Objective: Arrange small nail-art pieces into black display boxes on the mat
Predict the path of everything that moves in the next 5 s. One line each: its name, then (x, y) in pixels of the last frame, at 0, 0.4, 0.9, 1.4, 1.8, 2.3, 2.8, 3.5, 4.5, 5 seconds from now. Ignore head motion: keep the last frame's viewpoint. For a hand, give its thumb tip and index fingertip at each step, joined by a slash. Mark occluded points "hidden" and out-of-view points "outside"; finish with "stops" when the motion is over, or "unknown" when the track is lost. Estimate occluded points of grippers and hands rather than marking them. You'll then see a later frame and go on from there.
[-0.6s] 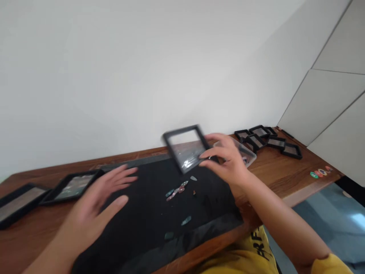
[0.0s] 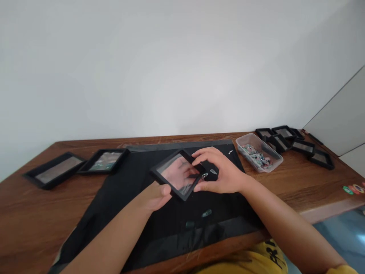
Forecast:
small square black display box: (179, 174) (188, 179) (191, 178) (186, 173) (190, 181) (192, 183) (193, 184) (192, 189) (191, 169) (191, 165)
left hand: (162, 189)/(197, 157) (181, 175)/(204, 168) (184, 182)/(200, 158) (186, 201)/(195, 154) (194, 208)/(199, 158) (199, 207)/(199, 160) (204, 209)/(198, 162) (202, 185)/(195, 169) (183, 168)/(173, 163) (184, 164)/(185, 170)
right hand: (191, 194)/(190, 167) (187, 204)/(182, 154) (192, 200)/(187, 155) (188, 195)/(191, 159) (187, 171)/(199, 169) (194, 164)/(199, 170) (194, 164)/(199, 169) (191, 169)/(196, 173) (204, 172)/(190, 173) (206, 168)/(191, 168)

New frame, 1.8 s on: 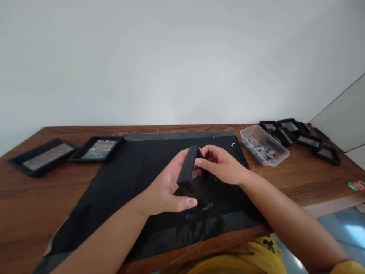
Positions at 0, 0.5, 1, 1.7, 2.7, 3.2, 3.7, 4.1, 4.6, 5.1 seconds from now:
small square black display box: (191, 174) (193, 176) (195, 177) (194, 182) (193, 161) (192, 157) (187, 162) (186, 161) (186, 162) (187, 155)
left hand: (195, 203)/(201, 150) (200, 201)/(201, 152) (207, 204)/(200, 154) (204, 179)/(196, 161) (183, 159)/(173, 154) (185, 156)/(186, 162) (181, 162)/(179, 166) (196, 168)/(191, 172) (193, 173)/(192, 176) (189, 168)/(183, 170)
right hand: (188, 164)/(201, 161) (195, 156)/(201, 162) (196, 156)/(201, 161) (193, 161)/(197, 166) (206, 165)/(191, 165) (208, 161)/(192, 160) (189, 182)/(188, 167) (184, 176)/(201, 181) (185, 180)/(204, 185) (187, 174)/(203, 180)

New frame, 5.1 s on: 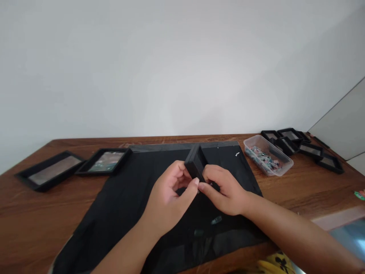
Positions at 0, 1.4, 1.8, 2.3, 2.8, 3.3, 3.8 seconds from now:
small square black display box: (196, 165) (203, 172) (205, 173) (204, 176) (193, 170) (183, 168) (182, 165)
left hand: (199, 179)/(194, 181) (196, 179)/(206, 177) (196, 179)/(208, 176) (201, 182)/(203, 184) (167, 163)/(173, 159) (159, 156)/(162, 154) (178, 147)/(175, 145)
right hand: (197, 184)/(213, 190) (204, 177)/(205, 181) (205, 171)/(216, 187) (198, 185)/(207, 186) (193, 193)/(199, 193) (192, 176)/(197, 182) (193, 173)/(199, 176)

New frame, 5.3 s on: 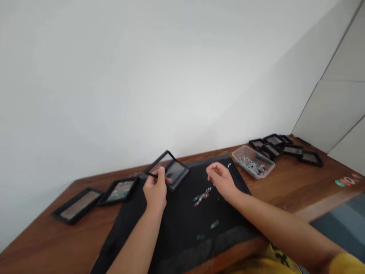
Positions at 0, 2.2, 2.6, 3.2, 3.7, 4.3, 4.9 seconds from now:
small square black display box: (169, 171) (179, 170) (180, 173) (179, 174) (183, 175) stops
teal glitter nail tip: hidden hidden hidden hidden (198, 196) (197, 186) (193, 184)
left hand: (164, 163)/(163, 168) (175, 161)/(174, 165) (176, 164)/(173, 164) (175, 170)/(168, 162) (178, 171)/(174, 163) (179, 174)/(160, 156) (194, 183)/(196, 185)

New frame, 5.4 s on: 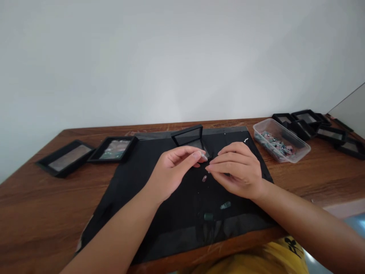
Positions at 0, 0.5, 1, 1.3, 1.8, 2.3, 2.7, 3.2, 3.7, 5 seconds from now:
small square black display box: (190, 141) (190, 141) (190, 141) (190, 141) (190, 141) (190, 141) (193, 149) (195, 152) (201, 154) (201, 154)
teal glitter nail tip: (204, 158) (187, 155) (186, 154) (187, 151) (187, 151) (187, 151) (189, 151) (191, 153) (196, 157) (196, 157)
silvery lilac nail tip: (210, 171) (210, 171) (210, 171) (210, 171) (210, 171) (210, 171) (208, 173) (209, 174) (205, 161) (202, 158)
left hand: (205, 152)/(203, 156) (188, 151)/(187, 155) (191, 158)/(187, 153) (190, 155)/(186, 152) (190, 154)/(186, 150) (189, 152)/(187, 147) (191, 153)/(189, 147) (193, 158)/(190, 148) (197, 161)/(197, 153) (197, 157)/(197, 152)
right hand: (210, 167)/(205, 174) (205, 170)/(205, 174) (215, 164)/(214, 161) (211, 170)/(212, 166) (213, 166)/(213, 168) (217, 159)/(220, 156) (210, 171)/(210, 173) (211, 173)/(212, 175) (207, 160)/(208, 161) (203, 160)/(207, 162)

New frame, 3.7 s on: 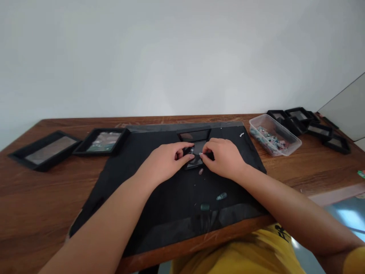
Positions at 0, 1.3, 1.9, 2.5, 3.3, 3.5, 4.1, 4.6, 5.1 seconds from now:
silvery lilac nail tip: (201, 155) (198, 151) (197, 150) stops
right hand: (203, 154)/(204, 155) (199, 153)/(203, 156) (198, 153)/(200, 153) (197, 153)/(199, 152) (198, 153)/(199, 155) (198, 154)/(197, 156) (223, 157)/(222, 156) (220, 164)/(218, 160) (222, 159)/(222, 161)

